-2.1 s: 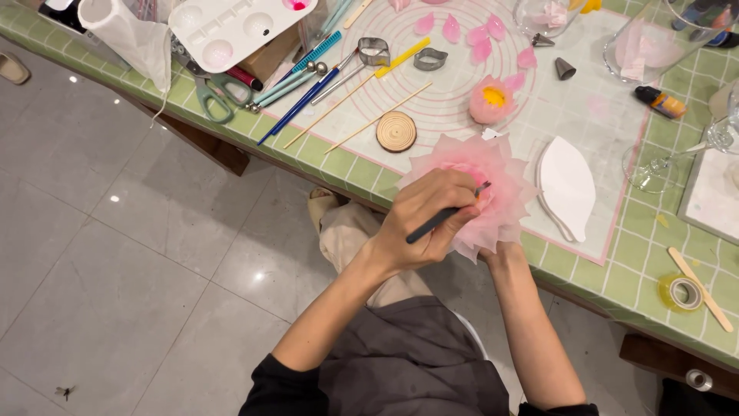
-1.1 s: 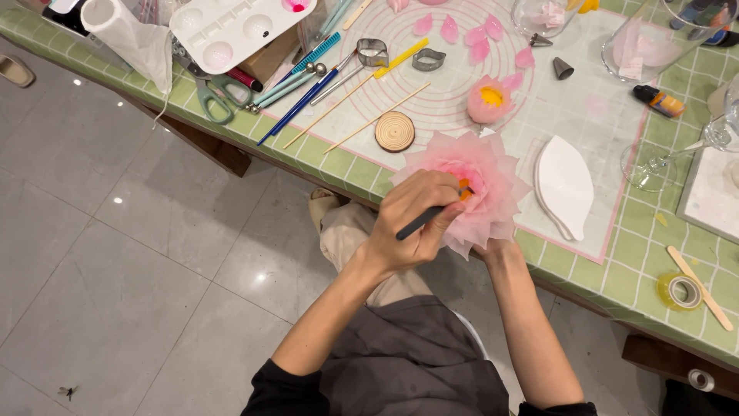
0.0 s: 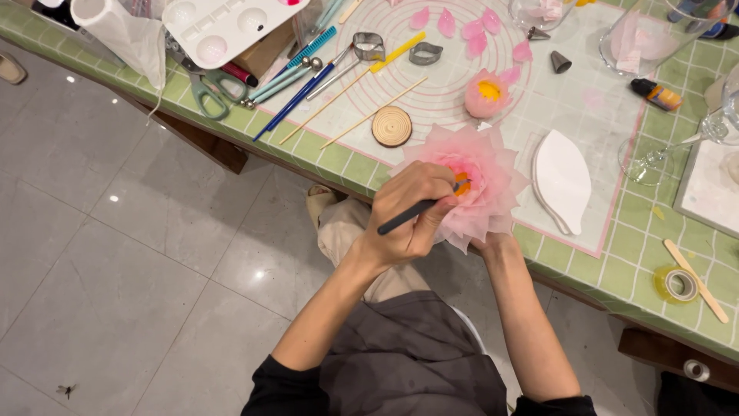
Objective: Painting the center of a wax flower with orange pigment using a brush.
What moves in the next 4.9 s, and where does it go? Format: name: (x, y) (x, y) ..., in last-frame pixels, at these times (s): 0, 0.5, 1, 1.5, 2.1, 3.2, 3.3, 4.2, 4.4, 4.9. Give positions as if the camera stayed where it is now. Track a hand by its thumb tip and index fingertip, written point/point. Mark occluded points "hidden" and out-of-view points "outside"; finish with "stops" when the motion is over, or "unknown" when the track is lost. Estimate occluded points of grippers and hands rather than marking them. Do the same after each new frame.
black-handled paintbrush: (426, 205) (444, 199) (431, 198) (426, 181) (435, 222) (414, 192) (422, 191) (412, 200) (403, 186) (414, 180)
large pink wax flower: (461, 186) (460, 187) (459, 187) (461, 187) (460, 186) (459, 186) (462, 186) (452, 198) (446, 201) (448, 202)
left hand: (460, 197)/(451, 196) (470, 199)/(460, 194) (465, 191)/(454, 192) (457, 175)/(447, 176) (463, 220)/(451, 206) (445, 186)/(433, 182) (448, 187)/(436, 183) (438, 188)/(429, 190) (432, 180)/(425, 181) (443, 175)/(434, 177)
right hand: (484, 175)/(462, 156) (484, 174)/(465, 159) (473, 172)/(454, 158) (479, 171)/(459, 155) (480, 173)/(458, 156) (473, 174)/(455, 153) (475, 172)/(455, 153) (472, 178)/(454, 161) (472, 181)/(451, 162) (466, 185)/(450, 168)

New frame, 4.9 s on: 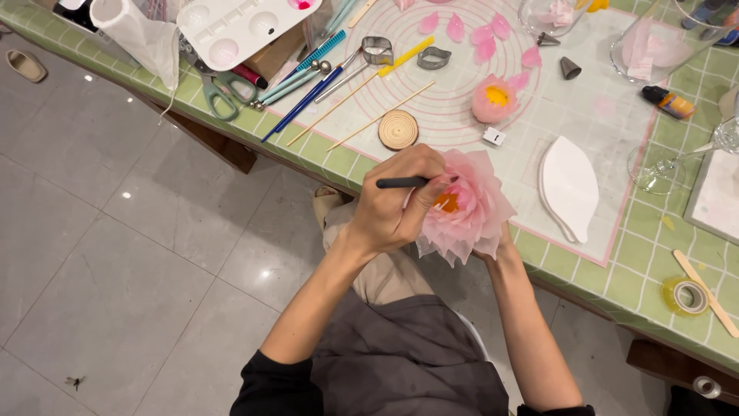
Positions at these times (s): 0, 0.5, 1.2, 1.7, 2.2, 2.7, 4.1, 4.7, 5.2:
black-handled paintbrush: (419, 181) (424, 183) (400, 211) (463, 219) (476, 229) (473, 232) (422, 204) (379, 135) (447, 192)
large pink wax flower: (454, 205) (455, 204) (471, 185) (470, 185) (467, 182) (469, 182) (468, 184) (468, 179) (486, 187)
left hand: (448, 177)/(439, 179) (456, 178)/(445, 182) (439, 198)/(428, 200) (479, 205)/(473, 198) (477, 223)/(483, 212) (473, 224)/(478, 213) (446, 200)/(445, 194) (413, 142)/(409, 132) (420, 198)/(458, 184)
right hand: (472, 188)/(457, 170) (470, 188)/(456, 171) (450, 201)/(459, 169) (498, 180)/(479, 173) (500, 186)/(482, 180) (502, 180)/(483, 168) (498, 178)/(472, 168) (485, 171)/(452, 159) (499, 168)/(479, 172)

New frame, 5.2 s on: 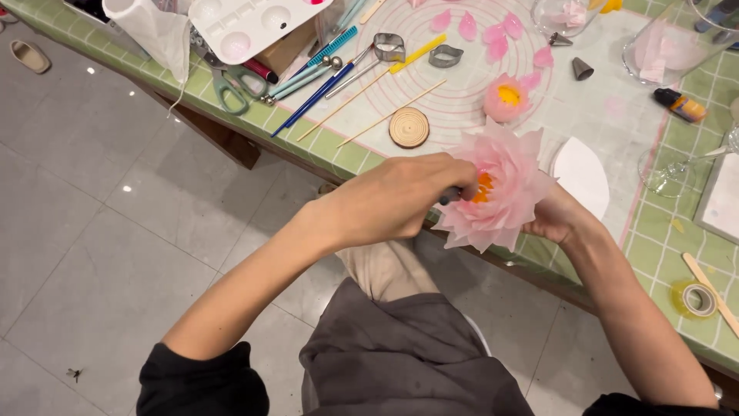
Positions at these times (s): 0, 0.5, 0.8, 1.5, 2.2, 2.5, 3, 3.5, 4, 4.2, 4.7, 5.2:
black-handled paintbrush: (457, 192) (488, 198) (487, 191) (495, 182) (380, 175) (395, 191) (397, 200) (448, 230) (444, 228) (438, 229) (429, 231) (448, 238)
large pink wax flower: (492, 188) (493, 190) (494, 190) (494, 187) (474, 182) (471, 181) (465, 188) (465, 186) (463, 188) (463, 187) (462, 186) (458, 184)
left hand: (429, 198)/(469, 184) (450, 211)/(491, 187) (454, 213)/(492, 187) (456, 204)/(499, 173) (406, 174)/(408, 163) (416, 184)/(411, 178) (428, 195)/(419, 187) (467, 204)/(446, 213) (461, 203)/(448, 218) (455, 203)/(439, 221) (447, 208)/(427, 221) (455, 224)/(445, 237)
right hand: (506, 170)/(485, 173) (503, 170)/(485, 166) (500, 177)/(483, 171) (504, 172)/(486, 169) (518, 168)/(481, 152) (505, 182)/(476, 153) (494, 179)/(468, 161) (493, 178)/(472, 162) (486, 180)/(469, 164) (473, 197)/(470, 171) (484, 176)/(465, 159) (486, 168)/(461, 156)

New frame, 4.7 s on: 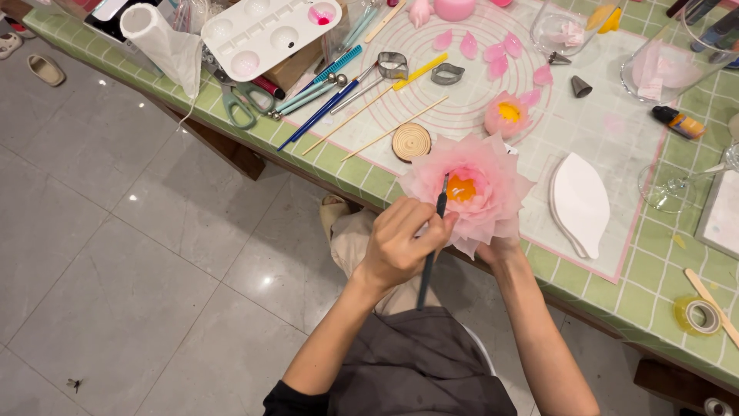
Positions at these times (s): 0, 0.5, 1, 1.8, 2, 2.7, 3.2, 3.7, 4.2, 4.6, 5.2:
black-handled paintbrush: (434, 237) (453, 244) (444, 255) (363, 204) (279, 137) (222, 41) (245, 7) outside outside outside (320, 91)
large pink wax flower: (465, 193) (462, 191) (467, 195) (487, 196) (505, 193) (494, 199) (471, 167) (466, 176) (463, 180) (465, 180) (459, 178)
left hand: (452, 214)/(433, 227) (459, 230)/(450, 243) (461, 235)/(442, 247) (390, 193)/(376, 193) (289, 124)/(281, 129) (201, 26)/(238, 35) outside/(264, 4) outside outside outside (327, 83)/(328, 84)
right hand: (488, 184)/(469, 167) (490, 176)/(465, 164) (492, 181)/(473, 164) (514, 181)/(485, 165) (524, 175)/(489, 158) (484, 182)/(463, 175) (493, 152)/(460, 141) (486, 164)/(454, 152) (486, 169)/(452, 152) (485, 169)/(454, 157) (496, 165)/(461, 148)

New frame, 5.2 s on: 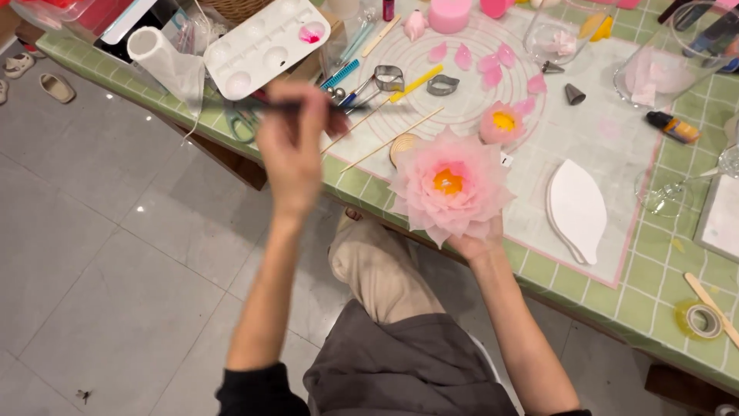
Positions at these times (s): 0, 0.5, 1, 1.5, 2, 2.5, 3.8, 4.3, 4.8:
black-handled paintbrush: (312, 107) (400, 181) (348, 164) (386, 203) (407, 199) (419, 202) (425, 206) (424, 206) (455, 218)
large pink wax flower: (450, 186) (452, 203) (453, 182) (449, 210) (449, 208) (454, 208) stops
left hand: (317, 100)/(319, 101) (433, 180)/(428, 175) (352, 157)/(358, 158) (416, 193)/(408, 193) (434, 189)/(422, 197) (445, 196)/(434, 196) (451, 199)/(438, 201) (455, 199)/(445, 202) (478, 211)/(459, 210)
right hand: (485, 173)/(451, 158) (474, 184)/(454, 172) (482, 179)/(441, 159) (459, 185)/(443, 178) (466, 183)/(443, 179) (473, 186)/(443, 180) (472, 189)/(451, 181) (470, 183)/(450, 176) (473, 192)/(459, 183)

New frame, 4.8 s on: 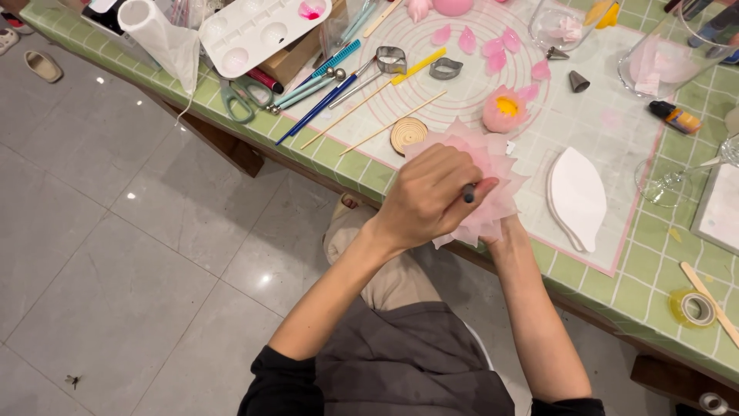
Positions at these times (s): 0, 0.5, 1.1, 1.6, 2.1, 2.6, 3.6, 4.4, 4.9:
black-handled paintbrush: (468, 192) (460, 185) (437, 176) (432, 174) (443, 170) (444, 172) (454, 139) (428, 136) (431, 133)
left hand: (492, 185)/(473, 183) (484, 181)/(470, 177) (461, 171)/(447, 173) (453, 165)/(441, 169) (469, 163)/(455, 168) (472, 161)/(454, 166) (473, 142)/(457, 149) (453, 132)/(449, 137) (454, 129)/(448, 135)
right hand: (478, 169)/(464, 160) (476, 168)/(461, 160) (476, 166)/(457, 153) (476, 162)/(454, 154) (478, 159)/(451, 155) (477, 159)/(450, 153) (479, 165)/(456, 163) (484, 152)/(454, 145) (481, 151)/(450, 146)

